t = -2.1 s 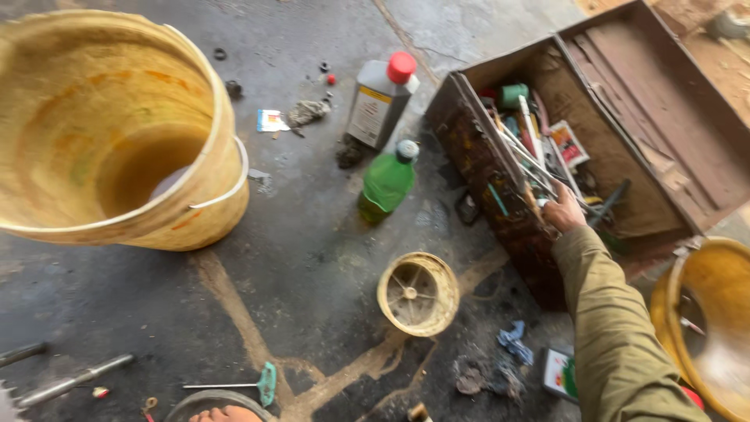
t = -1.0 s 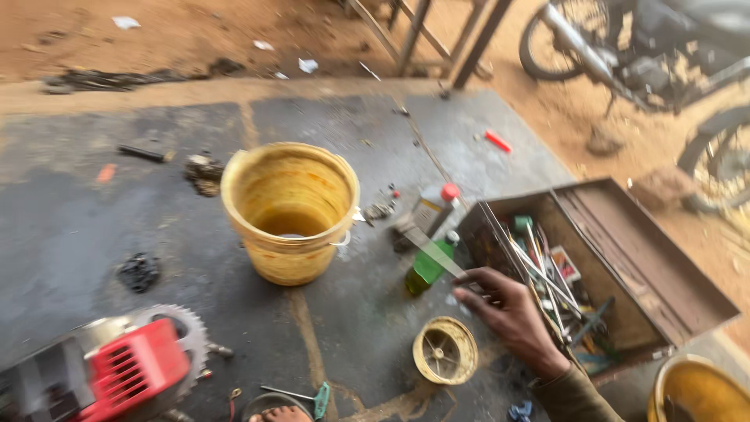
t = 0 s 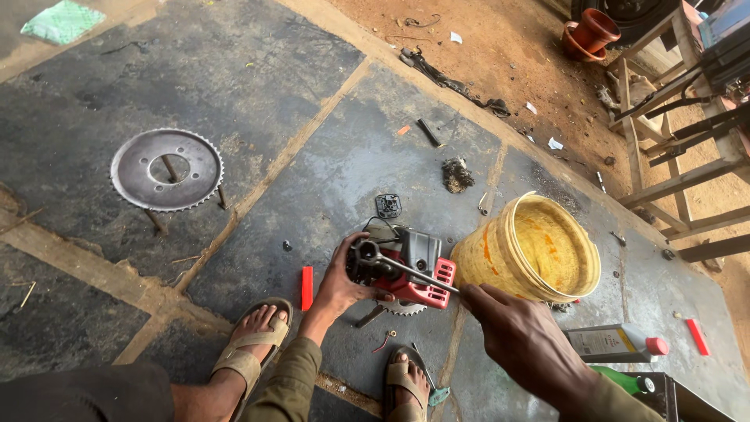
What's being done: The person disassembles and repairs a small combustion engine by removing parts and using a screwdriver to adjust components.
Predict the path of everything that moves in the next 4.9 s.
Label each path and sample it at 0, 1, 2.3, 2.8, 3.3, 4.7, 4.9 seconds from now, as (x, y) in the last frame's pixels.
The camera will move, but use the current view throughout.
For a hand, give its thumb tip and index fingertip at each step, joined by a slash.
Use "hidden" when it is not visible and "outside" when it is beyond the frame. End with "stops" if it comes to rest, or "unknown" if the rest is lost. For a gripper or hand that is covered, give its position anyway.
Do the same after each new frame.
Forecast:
small red and black engine: (401, 270) (409, 265) (409, 263) (408, 263) (408, 260) stops
metal socket wrench: (412, 272) (417, 278) (438, 270) (420, 270) (427, 273) (428, 274) (434, 259)
left hand: (387, 298)/(371, 236) (396, 297)/(375, 232) (396, 292)/(377, 232) (395, 292)/(375, 230) (394, 289)/(373, 230) stops
right hand: (484, 310)/(464, 302) (496, 319)/(463, 297) (485, 299)/(478, 286) (494, 288)/(463, 278) (488, 300)/(454, 280) (483, 292)/(458, 272) (498, 307)/(467, 275)

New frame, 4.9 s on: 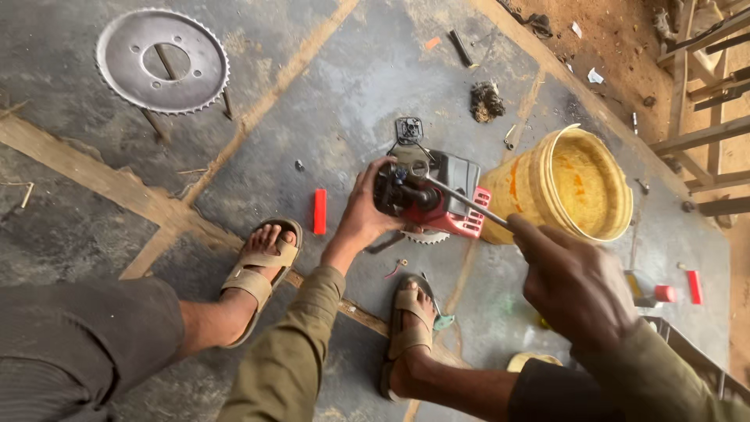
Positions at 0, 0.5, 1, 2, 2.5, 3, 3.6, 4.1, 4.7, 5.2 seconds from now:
small red and black engine: (431, 195) (430, 188) (433, 193) (441, 202) (458, 205) (490, 212) (463, 210) (426, 189) (441, 195) (450, 198)
metal socket wrench: (463, 199) (466, 201) (507, 222) outside outside outside hidden hidden hidden hidden
green T-handle screwdriver: (441, 319) (441, 319) (441, 319) (441, 319) (441, 319) (441, 319) (441, 319) (440, 358) (484, 372) outside
left hand: (415, 225)/(394, 158) (412, 226)/(392, 160) (408, 228)/(396, 158) (381, 201)/(379, 151) (365, 220)/(366, 171) (373, 221)/(376, 170) (354, 213)/(357, 165) (333, 202)/(331, 159) (346, 204)/(345, 161) unknown
right hand: (534, 257)/(503, 220) (537, 237)/(515, 215) (576, 286)/(560, 252) (461, 198)/(452, 196) outside outside (434, 361)/(448, 324) (420, 376)/(422, 356) (490, 384)/(492, 376) outside

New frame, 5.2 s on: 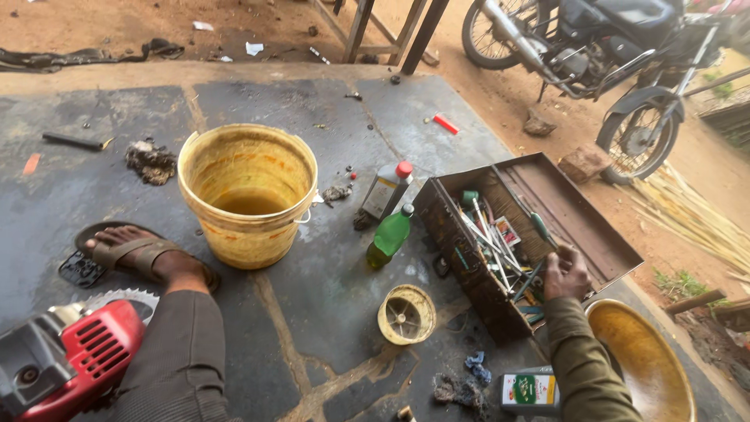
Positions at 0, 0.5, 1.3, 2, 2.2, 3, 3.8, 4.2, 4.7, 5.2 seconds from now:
small red and black engine: (38, 375) (44, 371) (23, 386) outside (1, 405) (1, 405) (1, 405) outside (41, 399) (71, 378)
right hand: (550, 258)/(555, 251) (429, 293)/(428, 278) outside outside/(396, 416) (371, 393)/(406, 400) outside outside outside outside outside

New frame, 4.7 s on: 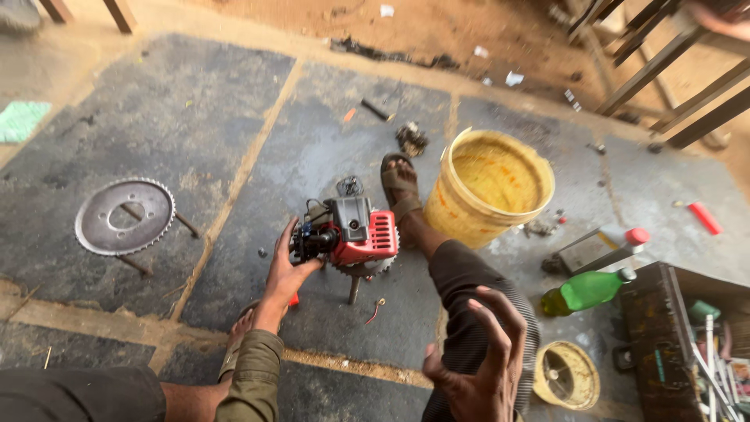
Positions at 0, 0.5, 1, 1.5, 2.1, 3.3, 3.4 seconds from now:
small red and black engine: (348, 232) (356, 232) (354, 232) (346, 230) (342, 224) (369, 203) (367, 204)
left hand: (320, 264)/(297, 218) (335, 260)/(303, 219) (334, 260)/(288, 225) (304, 279)/(283, 224) (323, 277)/(304, 221) (395, 238)/(371, 190) (396, 243)/(373, 192)
right hand: (422, 345)/(474, 302) (569, 391)/(563, 357) (571, 331)/(559, 308) (377, 253)/(373, 177) (372, 256)/(360, 193) (382, 260)/(406, 201) (386, 259)/(406, 202)

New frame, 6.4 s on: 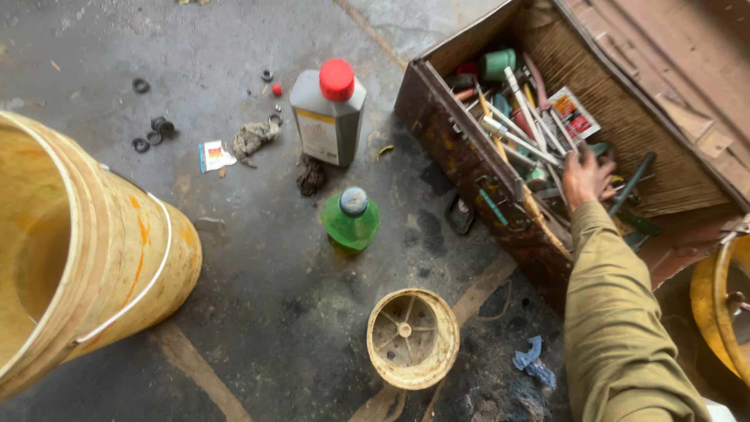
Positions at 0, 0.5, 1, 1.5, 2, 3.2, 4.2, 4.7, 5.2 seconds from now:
green T-handle screwdriver: (595, 152) (639, 146) outside hidden hidden hidden hidden hidden hidden
right hand: (569, 150)/(578, 143) (633, 141)/(646, 127) outside unknown

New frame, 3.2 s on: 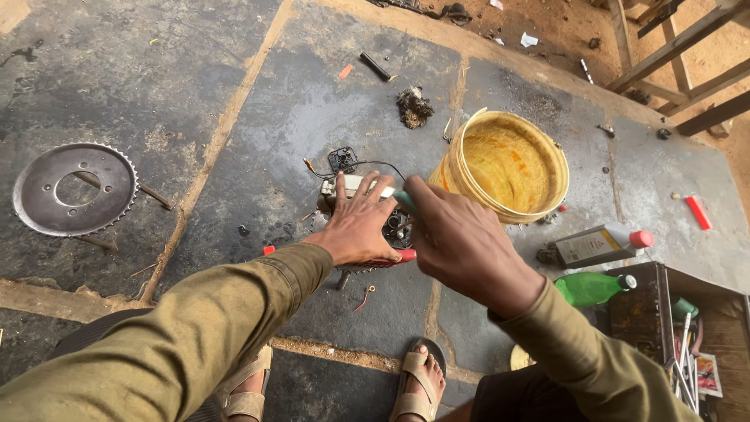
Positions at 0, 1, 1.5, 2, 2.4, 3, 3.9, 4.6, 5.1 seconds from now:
green T-handle screwdriver: (403, 198) (390, 210) (409, 195) (414, 201) (424, 195) (432, 204) (424, 196) (433, 206) (427, 194)
left hand: (404, 269)/(398, 200) (407, 252)/(412, 216) (412, 251)/(410, 203) (405, 256)/(403, 195) (406, 251)/(406, 193) (390, 242)/(407, 192) (395, 249)/(406, 189) (395, 249)/(408, 190) (402, 247)/(418, 212)
right hand: (412, 219)/(417, 204) (388, 206)/(408, 205) (396, 214)/(443, 211) (430, 221)/(407, 207) (443, 207)/(420, 183) (442, 205)/(424, 216) (428, 209)/(416, 172) (432, 212)/(419, 205) (430, 202)/(418, 180)

